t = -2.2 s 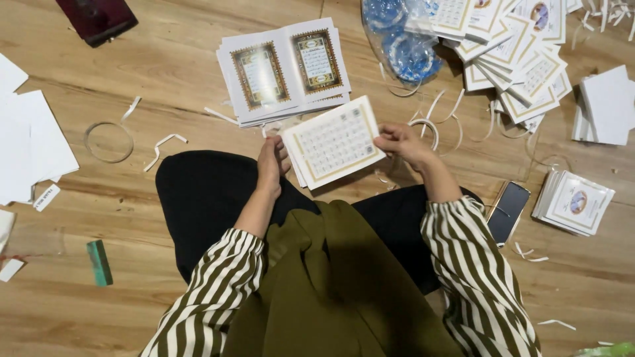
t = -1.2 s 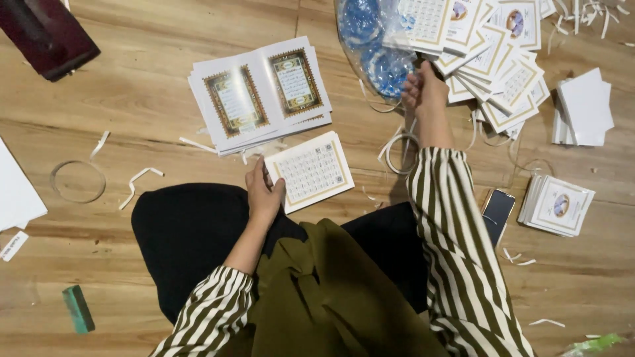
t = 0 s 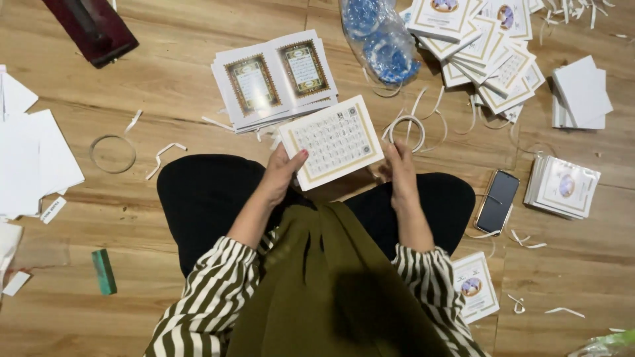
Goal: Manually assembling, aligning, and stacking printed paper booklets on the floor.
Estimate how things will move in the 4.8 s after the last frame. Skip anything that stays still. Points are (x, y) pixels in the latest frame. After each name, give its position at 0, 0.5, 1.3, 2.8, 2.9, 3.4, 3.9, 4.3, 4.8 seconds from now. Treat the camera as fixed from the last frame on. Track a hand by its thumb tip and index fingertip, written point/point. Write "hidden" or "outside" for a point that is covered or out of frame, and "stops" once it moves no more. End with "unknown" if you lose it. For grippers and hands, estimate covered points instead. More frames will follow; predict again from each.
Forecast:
gold-bordered white booklet: (331, 142) (319, 152) hidden hidden hidden hidden hidden hidden hidden
gold-bordered white booklet: (443, 10) (443, 10) (443, 6) (322, 151) (321, 148) (309, 147) hidden hidden hidden
left hand: (306, 152)/(303, 139) (283, 158)/(257, 143) (291, 159)/(278, 146) (303, 145)/(302, 143) (301, 144)/(300, 144) (284, 162)/(255, 147) (283, 169)/(272, 152) (283, 165)/(272, 148) (279, 165)/(270, 148)
right hand: (390, 145)/(399, 142) (346, 153)/(356, 136) (463, 37)/(469, 44) (353, 146)/(353, 142) (356, 139)/(358, 132) (349, 152)/(358, 143) (339, 146)/(343, 131) stops

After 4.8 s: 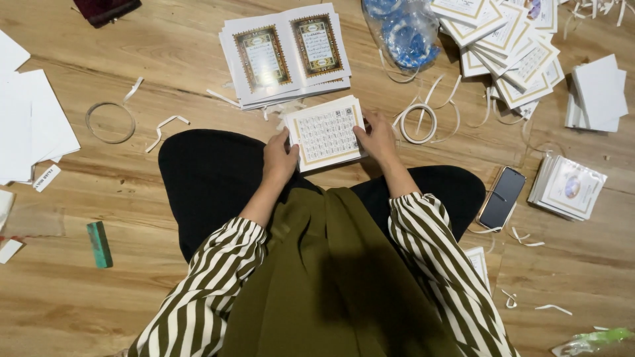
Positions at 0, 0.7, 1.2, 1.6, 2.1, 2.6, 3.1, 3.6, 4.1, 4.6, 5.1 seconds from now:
stack of gold-bordered booklets: (325, 134) (326, 134) (323, 129) (327, 133) (342, 126) (333, 129) (329, 129) (329, 129) (326, 137) (329, 135) (332, 131)
gold-bordered white booklet: (459, 6) (459, 6) (459, 6) (459, 6) (459, 6) (459, 6) (459, 6) (459, 6) (459, 6) (459, 6) outside
left hand: (293, 147)/(284, 129) (299, 146)/(291, 140) (299, 139)/(281, 125) (303, 143)/(286, 129) (308, 145)/(299, 115) (302, 148)/(294, 119) (304, 126)/(297, 127) (300, 124)/(297, 132) (303, 138)/(282, 118) (307, 143)/(285, 119) (311, 139)/(288, 119)
right hand: (354, 130)/(360, 111) (355, 139)/(364, 127) (346, 128)/(357, 120) (352, 139)/(361, 126) (362, 147)/(375, 113) (365, 155)/(369, 117) (359, 127)/(364, 125) (360, 123)/(361, 124) (361, 128)/(371, 123) (418, 63)/(430, 59) (467, 17)/(485, 26)

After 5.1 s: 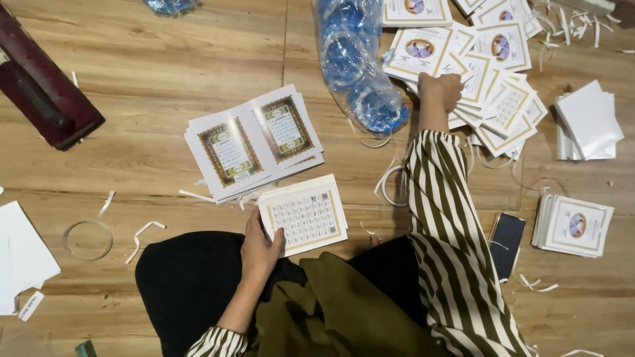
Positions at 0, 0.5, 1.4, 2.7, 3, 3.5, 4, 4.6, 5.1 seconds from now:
stack of gold-bordered booklets: (303, 215) (300, 215) (300, 226) (301, 267) (307, 260) (306, 253) (309, 256) (318, 253) (321, 256)
gold-bordered white booklet: (418, 52) (411, 63) (400, 132) stops
left hand: (281, 229)/(257, 210) (277, 229)/(253, 210) (275, 230)/(263, 214) (245, 256)/(269, 234) (257, 254)/(270, 239) (258, 253)/(260, 236) (224, 244)/(255, 227) (253, 240)/(274, 226) (270, 240)/(291, 237)
right hand: (422, 75)/(442, 81) (430, 86)/(445, 85) (314, 233)/(326, 221) (332, 263)/(334, 244) (348, 250)/(345, 239) (360, 245)/(354, 232) (344, 255)/(347, 240) (347, 252)/(348, 243) (342, 256)/(344, 242)

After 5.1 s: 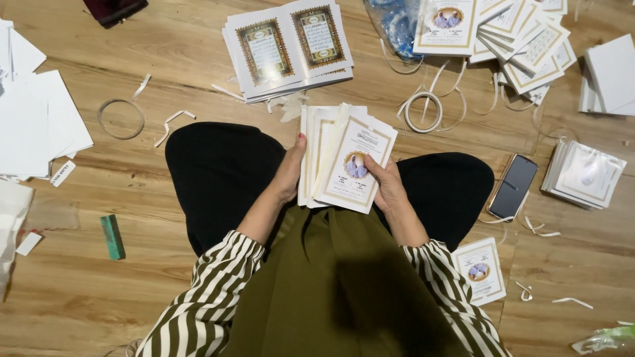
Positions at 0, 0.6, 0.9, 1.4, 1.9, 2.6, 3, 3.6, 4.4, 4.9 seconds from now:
stack of gold-bordered booklets: (344, 159) (345, 159) (342, 159) (321, 151) (313, 135) (323, 156) (335, 132) (340, 120) (332, 136) (333, 142)
ornate two-page printed sheet: (290, 45) (290, 45) (290, 45) (290, 45) (290, 45) (290, 45) (290, 45) (290, 45) (290, 45) (294, 57)
left hand: (300, 133)/(317, 143) (307, 133)/(318, 136) (329, 150)/(327, 139) (300, 136)/(301, 135) (273, 123)/(289, 122) (319, 152)/(323, 120) (344, 151)/(348, 121) (301, 136)/(296, 110) (309, 141)/(297, 129) (290, 118)/(281, 86)
right hand: (365, 158)/(367, 149) (362, 160)/(367, 145) (352, 163)/(361, 140) (329, 186)/(365, 134) (317, 156)/(311, 153) (340, 160)/(355, 91) (359, 146)/(366, 112) (367, 145)/(373, 124) (361, 142)/(366, 128) (359, 143)/(372, 125)

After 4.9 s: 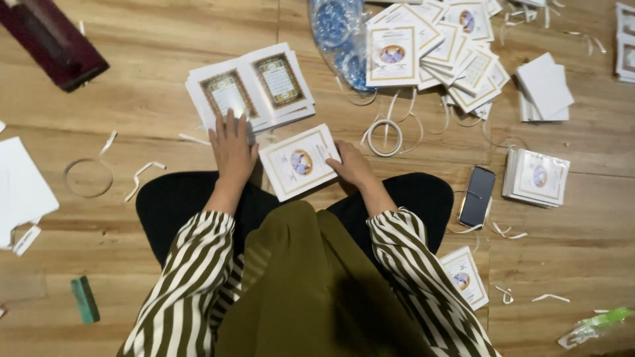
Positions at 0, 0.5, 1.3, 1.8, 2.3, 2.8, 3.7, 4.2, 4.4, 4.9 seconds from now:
ornate two-page printed sheet: (251, 89) (243, 89) (295, 141) (291, 150) (271, 152) (285, 158) stops
left hand: (255, 145)/(243, 117) (232, 135)/(234, 136) (265, 177)/(238, 142) (261, 155)/(259, 155) (260, 153)/(260, 154) (264, 153)/(262, 153) (264, 154)/(261, 159) (266, 158)/(263, 161) stops
right hand: (325, 161)/(335, 142) (322, 162)/(331, 141) (335, 148)/(340, 149) (317, 152)/(314, 138) (268, 178)/(262, 155) (316, 152)/(318, 143) (317, 146)/(311, 148) (321, 143)/(314, 150) (323, 142)/(315, 148) (307, 138)/(310, 139)

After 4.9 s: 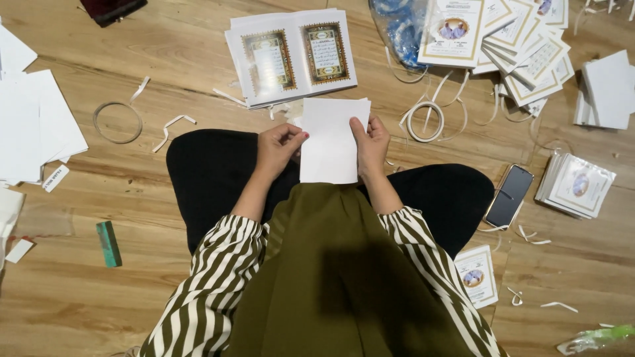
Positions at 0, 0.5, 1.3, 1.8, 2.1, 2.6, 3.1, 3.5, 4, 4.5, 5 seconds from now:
ornate two-page printed sheet: (332, 140) (324, 130) (213, 64) (230, 67) (233, 67) (229, 69) (229, 69) (225, 65) (277, 77) (293, 147) (315, 149)
thin white paper strip: hidden hidden hidden hidden hidden hidden hidden (346, 92) (454, 115) stops
left hand: (305, 135)/(304, 135) (295, 126)/(292, 127) (193, 80)/(201, 82) (203, 78)/(207, 81) (205, 78)/(211, 79) (202, 79)/(210, 81) (202, 81)/(209, 83) (198, 80)/(205, 82) (254, 94)/(256, 103) (275, 144)/(304, 136) (254, 131)/(291, 126)
right hand: (354, 117)/(357, 118) (355, 112)/(354, 112) (306, 130)/(304, 125) (303, 125)/(300, 122) (294, 123)/(300, 122) (297, 121)/(296, 118) (294, 122)/(292, 113) (369, 75)/(365, 75) (340, 120)/(369, 83) (279, 180)/(312, 124) (364, 172)/(342, 157)

